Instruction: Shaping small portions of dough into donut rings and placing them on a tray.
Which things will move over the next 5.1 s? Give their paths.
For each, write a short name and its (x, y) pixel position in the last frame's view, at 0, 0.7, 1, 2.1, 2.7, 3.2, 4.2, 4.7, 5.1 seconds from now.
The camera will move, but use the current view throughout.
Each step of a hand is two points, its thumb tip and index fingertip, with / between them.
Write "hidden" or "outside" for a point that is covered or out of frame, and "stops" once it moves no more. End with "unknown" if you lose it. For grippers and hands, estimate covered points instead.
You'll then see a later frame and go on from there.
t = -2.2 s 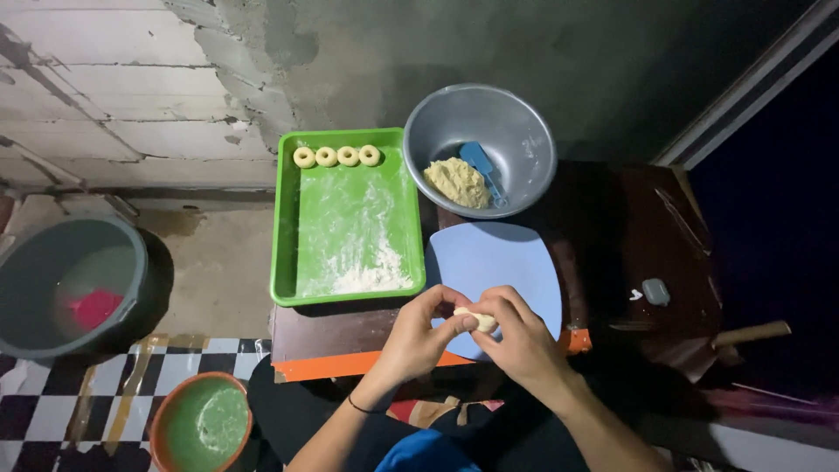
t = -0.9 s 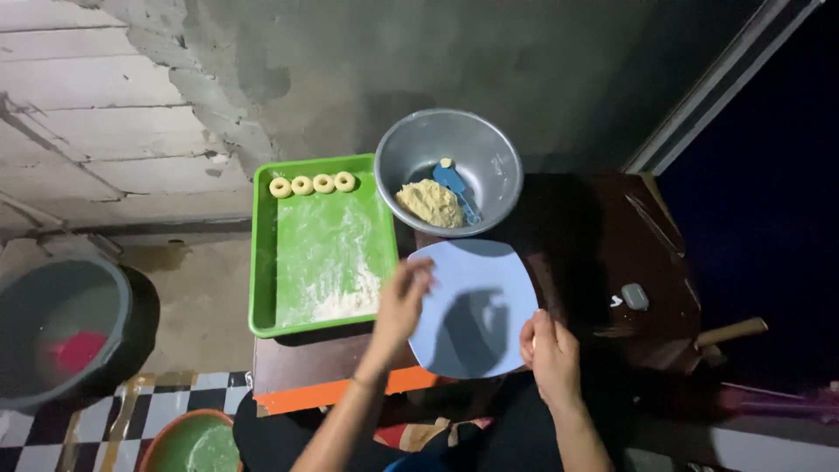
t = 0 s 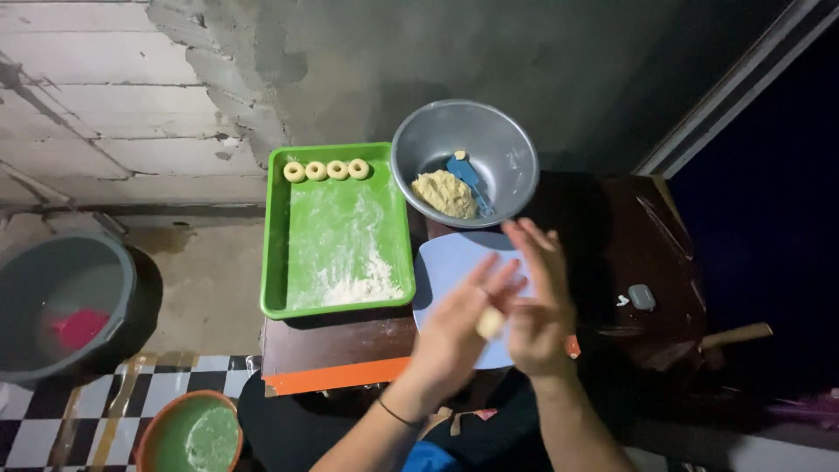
small dough portion: (490, 323) (479, 302) (480, 303) (495, 340) (509, 372) (488, 355) (430, 331) (454, 310) (473, 295)
left hand: (480, 294)/(500, 263) (486, 311)/(504, 292) (473, 292)/(492, 275) (495, 340)/(500, 338) (509, 366)/(523, 358) (488, 350)/(496, 340) (398, 277)/(437, 240) (443, 310)/(472, 289) (446, 275)/(482, 255)
right hand: (517, 306)/(513, 232) (578, 274)/(568, 237) (485, 318)/(489, 296) (572, 293)/(579, 288) (609, 292)/(609, 285) (644, 292)/(648, 281) (407, 322)/(404, 267) (452, 281)/(454, 226) (472, 310)/(474, 274)

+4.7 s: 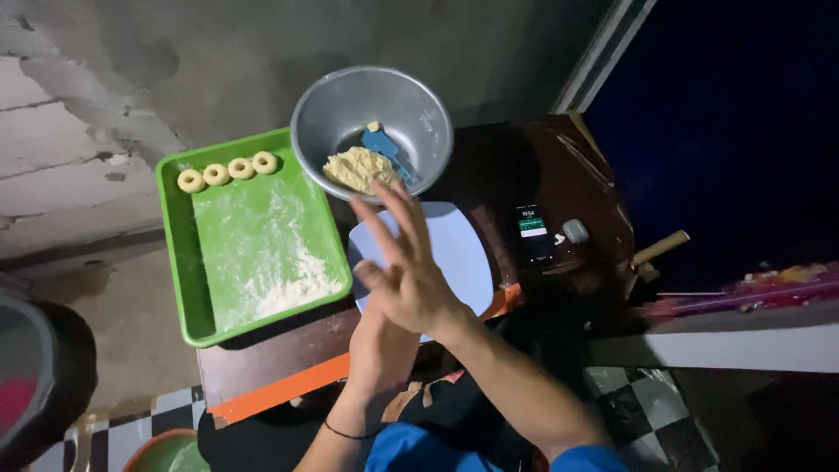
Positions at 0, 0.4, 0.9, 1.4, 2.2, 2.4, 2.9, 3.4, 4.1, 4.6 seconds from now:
small dough portion: (378, 297) (394, 275) (401, 275) (401, 281) (405, 282) (410, 282) (414, 292) (412, 280) (412, 290) (414, 293)
left hand: (370, 298)/(396, 268) (358, 262)/(396, 231) (389, 281)/(389, 262) (384, 277)/(391, 272) (398, 286)/(399, 268) (406, 290)/(405, 276) (414, 302)/(413, 287) (416, 299)/(406, 271) (402, 294)/(385, 256) (407, 304)/(394, 278)
right hand: (363, 268)/(353, 207) (397, 291)/(390, 253) (410, 286)/(403, 258) (407, 273)/(402, 264) (427, 270)/(418, 256) (414, 293)/(417, 266) (430, 282)/(424, 272) (424, 288)/(420, 262) (435, 276)/(429, 266) (437, 271)/(431, 267)

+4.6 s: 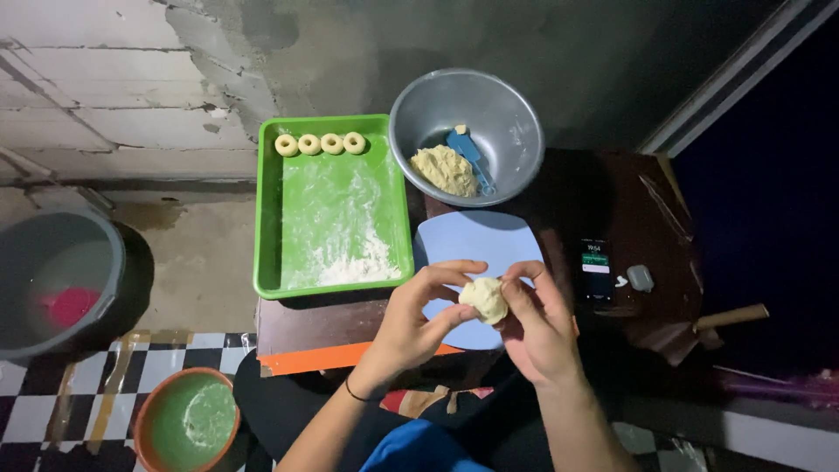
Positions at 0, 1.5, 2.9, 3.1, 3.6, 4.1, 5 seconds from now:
small dough portion: (485, 299) (484, 244) (478, 264) (476, 265) (467, 263) (470, 269) (477, 277)
left hand: (480, 308)/(472, 280) (479, 264)/(468, 256) (465, 271)/(465, 253) (465, 272)/(461, 259) (453, 266)/(455, 256) (457, 277)/(456, 268) (462, 277)/(462, 272)
right hand: (510, 283)/(504, 278) (498, 268)/(496, 254) (485, 276)/(484, 250) (482, 275)/(483, 252) (469, 288)/(475, 258) (474, 291)/(483, 251) (473, 286)/(473, 261)

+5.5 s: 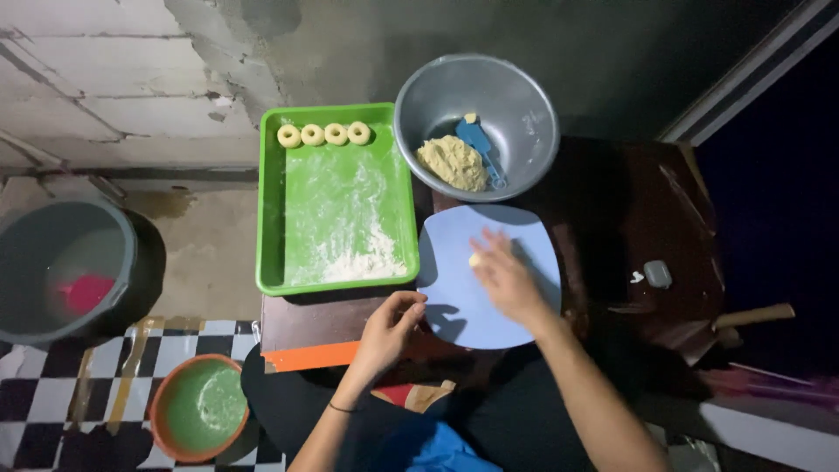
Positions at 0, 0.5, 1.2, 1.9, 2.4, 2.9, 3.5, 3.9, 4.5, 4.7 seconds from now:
right hand: (478, 262)/(470, 243) (495, 234)/(493, 243) (476, 223)/(473, 241) (486, 228)/(481, 225) (447, 266)/(448, 272) (471, 231)/(467, 242) (466, 242)/(461, 240) (469, 257)/(467, 252) (483, 236)/(482, 234) (475, 248)/(477, 255)

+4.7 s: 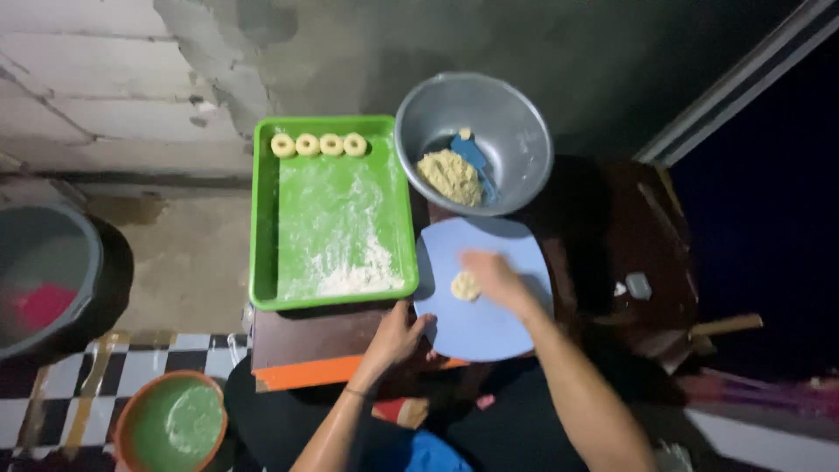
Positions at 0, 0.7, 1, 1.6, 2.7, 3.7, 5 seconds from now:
right hand: (469, 255)/(470, 262) (487, 230)/(482, 250) (483, 244)/(481, 268) (456, 240)/(451, 244) (458, 248)/(457, 268) (457, 248)/(455, 251) (457, 253)/(455, 266)

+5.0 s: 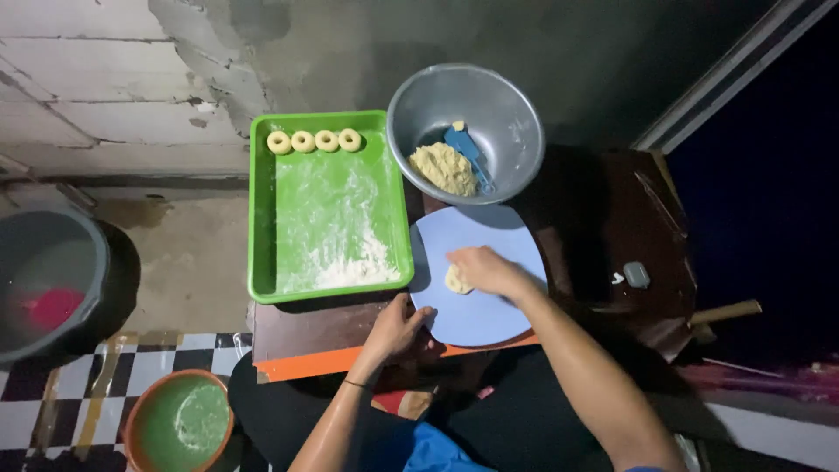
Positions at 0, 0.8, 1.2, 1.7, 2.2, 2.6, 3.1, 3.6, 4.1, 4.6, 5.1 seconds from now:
small dough portion: (459, 278) (459, 278) (459, 278) (459, 278) (459, 278) (456, 281) (449, 290) (447, 286) (438, 295) (445, 305) (489, 300)
left hand: (433, 313)/(417, 310) (434, 314)/(419, 313) (434, 313)/(419, 311) (435, 314)/(420, 311) (434, 312)/(420, 315) (433, 312)/(419, 314) (433, 312)/(415, 310) (432, 317)/(417, 316) (429, 315)/(416, 310) (428, 317)/(414, 318) (461, 260)/(470, 264)
right hand: (454, 252)/(452, 265) (458, 268)/(455, 272) (448, 274)/(445, 278) (446, 255)/(442, 260) (473, 238)/(471, 252) (458, 291)/(471, 266) (453, 307)/(463, 272) (454, 323)/(452, 294) (437, 324)/(449, 283) (453, 309)/(447, 293) (502, 290)/(493, 265)

